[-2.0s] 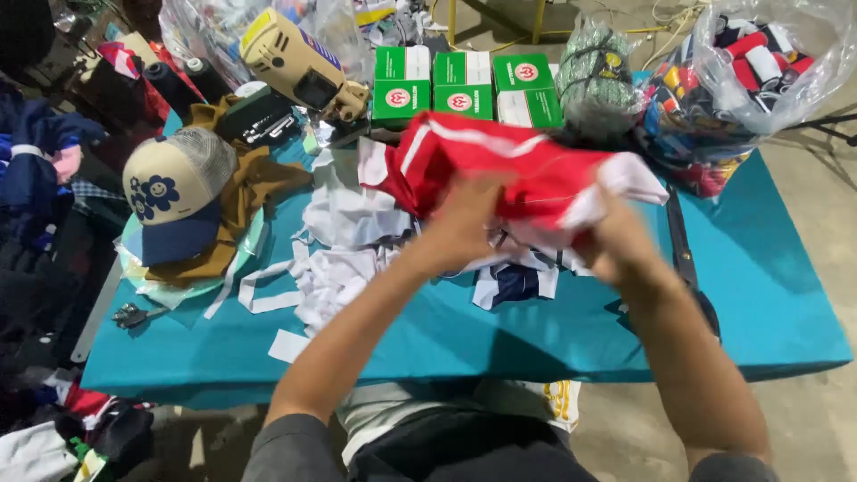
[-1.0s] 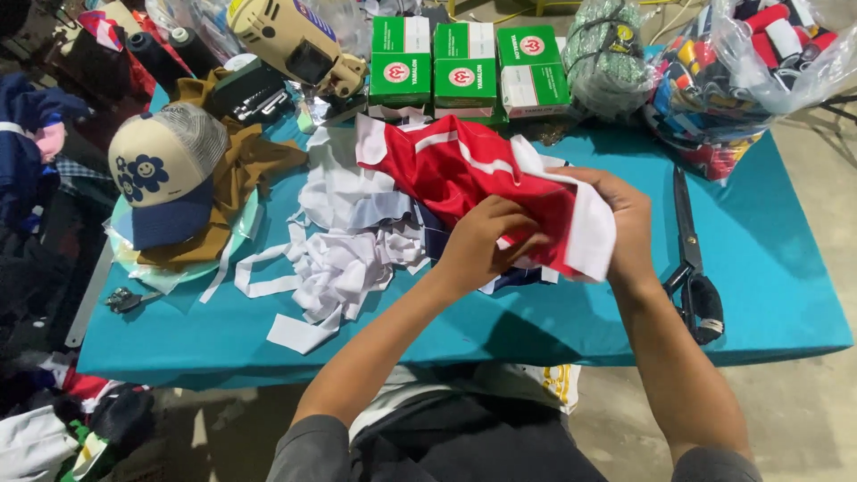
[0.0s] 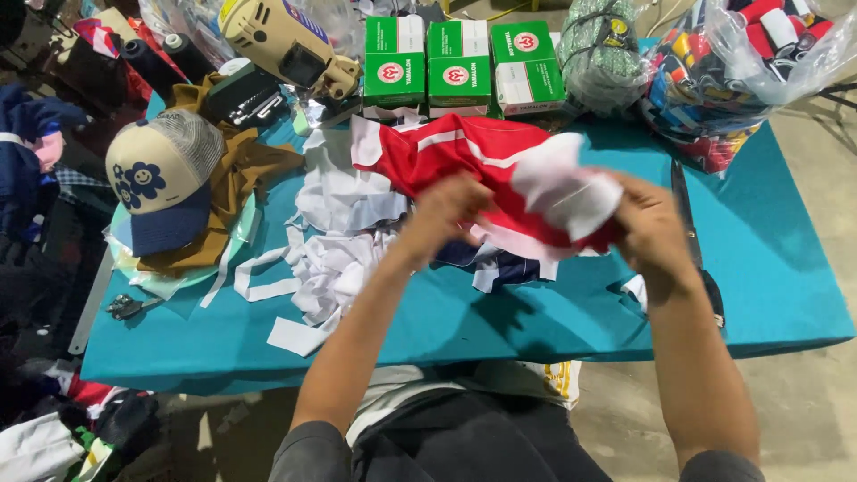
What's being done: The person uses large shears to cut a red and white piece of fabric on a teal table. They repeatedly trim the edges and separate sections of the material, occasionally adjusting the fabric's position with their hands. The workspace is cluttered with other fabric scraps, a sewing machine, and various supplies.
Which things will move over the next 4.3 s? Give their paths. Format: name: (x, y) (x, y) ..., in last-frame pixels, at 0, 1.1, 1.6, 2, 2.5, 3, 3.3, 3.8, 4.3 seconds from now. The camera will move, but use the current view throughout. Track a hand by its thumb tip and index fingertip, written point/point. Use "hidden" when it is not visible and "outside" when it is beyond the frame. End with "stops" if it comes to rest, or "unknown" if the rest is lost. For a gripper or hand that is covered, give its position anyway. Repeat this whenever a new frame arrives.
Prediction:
red and white striped fabric: (489, 181) (461, 187) (478, 200) (476, 203) (480, 195) (481, 206) (481, 203) (478, 224) (492, 205)
left hand: (483, 203)/(494, 197) (508, 266)/(527, 227) (479, 258)/(479, 232) (454, 242)/(464, 219) (489, 280)/(489, 253) (506, 301)/(498, 260) (499, 283)/(483, 212) (495, 227)/(505, 225) (417, 213)/(437, 189)
right hand: (601, 189)/(585, 174) (539, 244)/(534, 186) (568, 236)/(569, 207) (572, 226)/(608, 156) (543, 259)/(524, 243) (529, 290)/(530, 255) (547, 221)/(547, 210) (486, 272)/(479, 205) (555, 186)/(558, 178)

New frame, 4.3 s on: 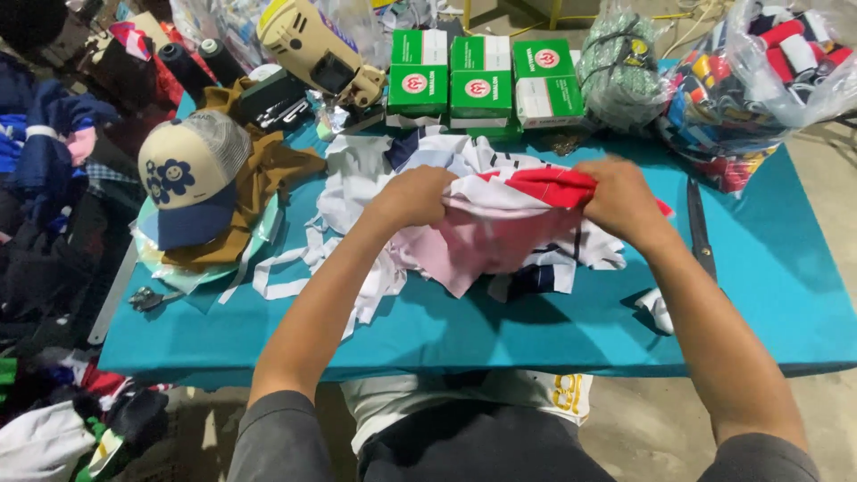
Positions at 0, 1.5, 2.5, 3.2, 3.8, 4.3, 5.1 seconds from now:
red and white striped fabric: (509, 214) (539, 108) (539, 140) (542, 144) (548, 149) (546, 129) (544, 106)
large black shears: (702, 248) (702, 248) (702, 248) (702, 248) (710, 280) (689, 263) (531, 220)
left hand: (436, 219)/(455, 196) (434, 188)/(436, 180) (456, 237)/(440, 241) (460, 212)/(474, 215) (463, 217)/(476, 216) (477, 160)/(491, 148) (514, 156)/(493, 107)
right hand: (571, 198)/(575, 191) (603, 183)/(600, 166) (606, 208)/(601, 201) (672, 302)/(705, 296) (687, 291)/(722, 281) (646, 320)/(655, 312) (563, 346)/(534, 310)

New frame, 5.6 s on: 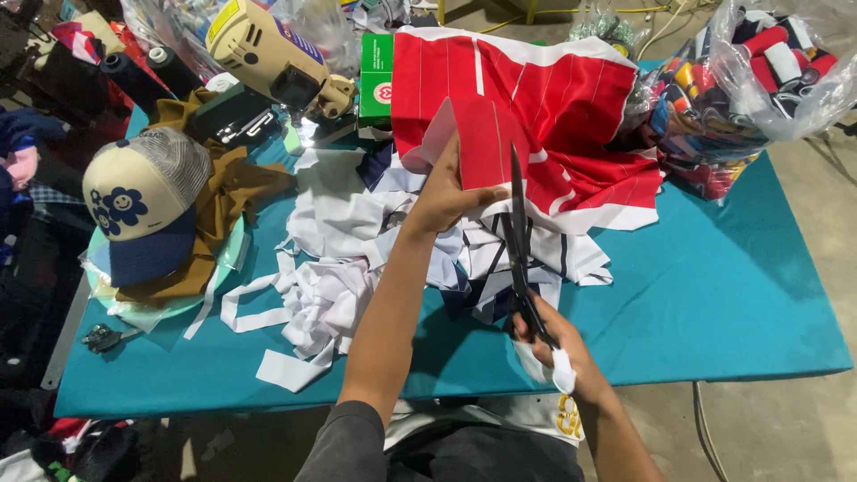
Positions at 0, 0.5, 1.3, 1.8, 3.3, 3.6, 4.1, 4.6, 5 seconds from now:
large black shears: (520, 254) (485, 208) (493, 216) (493, 254) (495, 246) (500, 242) (495, 236) stops
left hand: (505, 192)/(488, 119) (478, 164)/(425, 82) (485, 179)/(462, 109) (469, 167)/(469, 176) (475, 170)/(449, 112) (483, 175)/(466, 117) (472, 171)/(459, 118) stops
right hand: (536, 345)/(513, 289) (490, 289)/(487, 269) (495, 291)/(486, 274) (506, 332)/(483, 290) (499, 337)/(481, 280) (498, 328)/(484, 274) (483, 320)/(480, 276) (474, 313)/(478, 279) (472, 312)/(480, 279)

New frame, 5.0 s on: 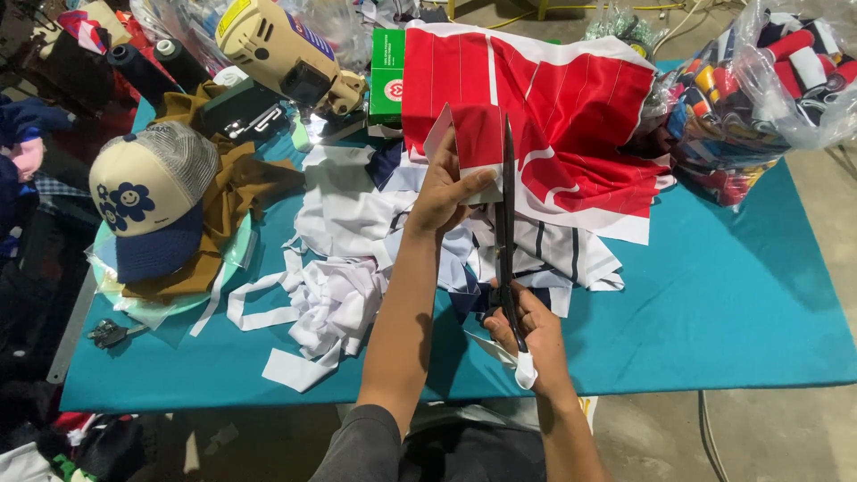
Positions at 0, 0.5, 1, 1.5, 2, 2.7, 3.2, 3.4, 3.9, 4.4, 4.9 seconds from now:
large black shears: (506, 245) (507, 245) (507, 246) (506, 245) (516, 296) (536, 182) (497, 240) (513, 239) (511, 221) (517, 200) (507, 205)
left hand: (489, 173)/(479, 119) (490, 175)/(481, 122) (490, 182)/(475, 120) (491, 183)/(476, 116) (449, 155)/(430, 146) (446, 107)/(454, 123) (434, 103)/(438, 98) (431, 102)/(435, 98) (460, 120)/(452, 98) (503, 129)/(479, 79) (472, 122)/(476, 115)
right hand: (483, 318)/(491, 283) (481, 318)/(491, 285) (480, 318)/(488, 285) (482, 317)/(489, 286) (541, 361)/(505, 339) (570, 251)/(513, 225) (555, 299)/(519, 297) (578, 299)/(532, 295) (548, 285)/(519, 282) (527, 275)/(510, 259) (523, 269)/(503, 272)

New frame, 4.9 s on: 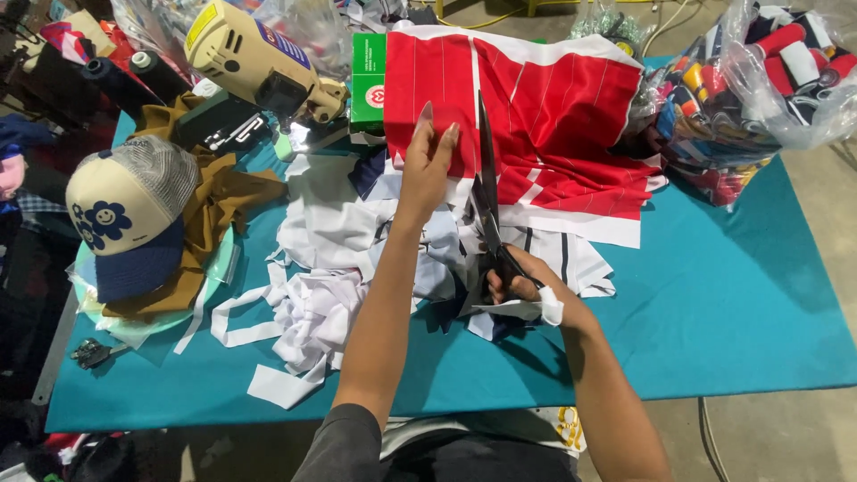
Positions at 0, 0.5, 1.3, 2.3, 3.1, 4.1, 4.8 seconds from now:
left hand: (452, 129)/(456, 121) (427, 126)/(437, 131) (427, 135)/(439, 108) (424, 136)/(429, 105) (423, 137)/(417, 105) (421, 138)/(414, 107) (425, 140)/(422, 108)
right hand: (505, 282)/(488, 283) (488, 281)/(472, 287) (481, 304)/(480, 252) (476, 289)/(482, 247) (474, 285)/(481, 248) (474, 279)/(477, 263) (473, 278)/(481, 271)

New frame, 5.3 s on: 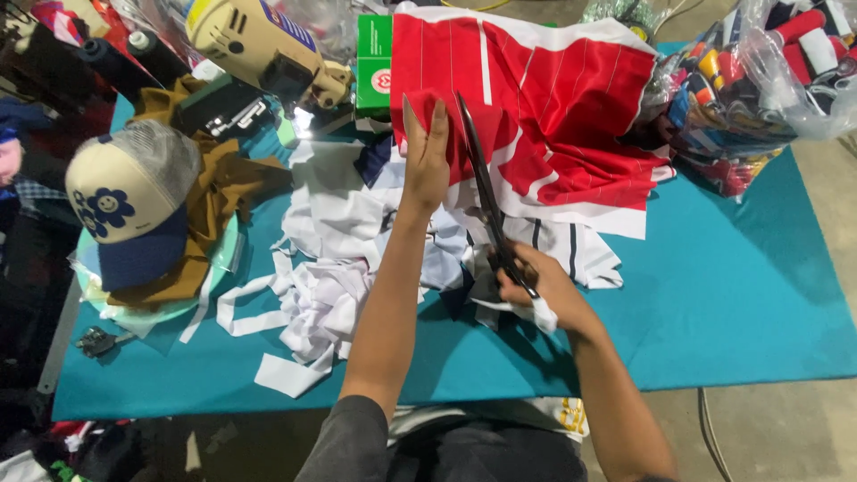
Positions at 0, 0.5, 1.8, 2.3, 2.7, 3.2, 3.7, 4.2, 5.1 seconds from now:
red and white striped fabric: (522, 115) (513, 123) (532, 127) (538, 127) (543, 133) (534, 138) stops
large black shears: (491, 212) (547, 282) (544, 273) (544, 273) (544, 273) (544, 271) (545, 275) (523, 295) (516, 273)
left hand: (436, 127)/(425, 94) (448, 116)/(438, 90) (434, 95)/(417, 76) (463, 174)/(452, 162) (449, 164)/(452, 163) (424, 176)/(437, 173) (430, 179)/(444, 177) (425, 177)/(437, 180) (466, 162)/(477, 157)
right hand: (488, 296)/(498, 274) (568, 337)/(567, 278) (692, 94)/(679, 89) (662, 163)/(643, 143) (639, 212)/(638, 205) (579, 307)/(583, 273) (585, 283)/(570, 269) (573, 318)/(551, 312) (539, 356)/(512, 340)

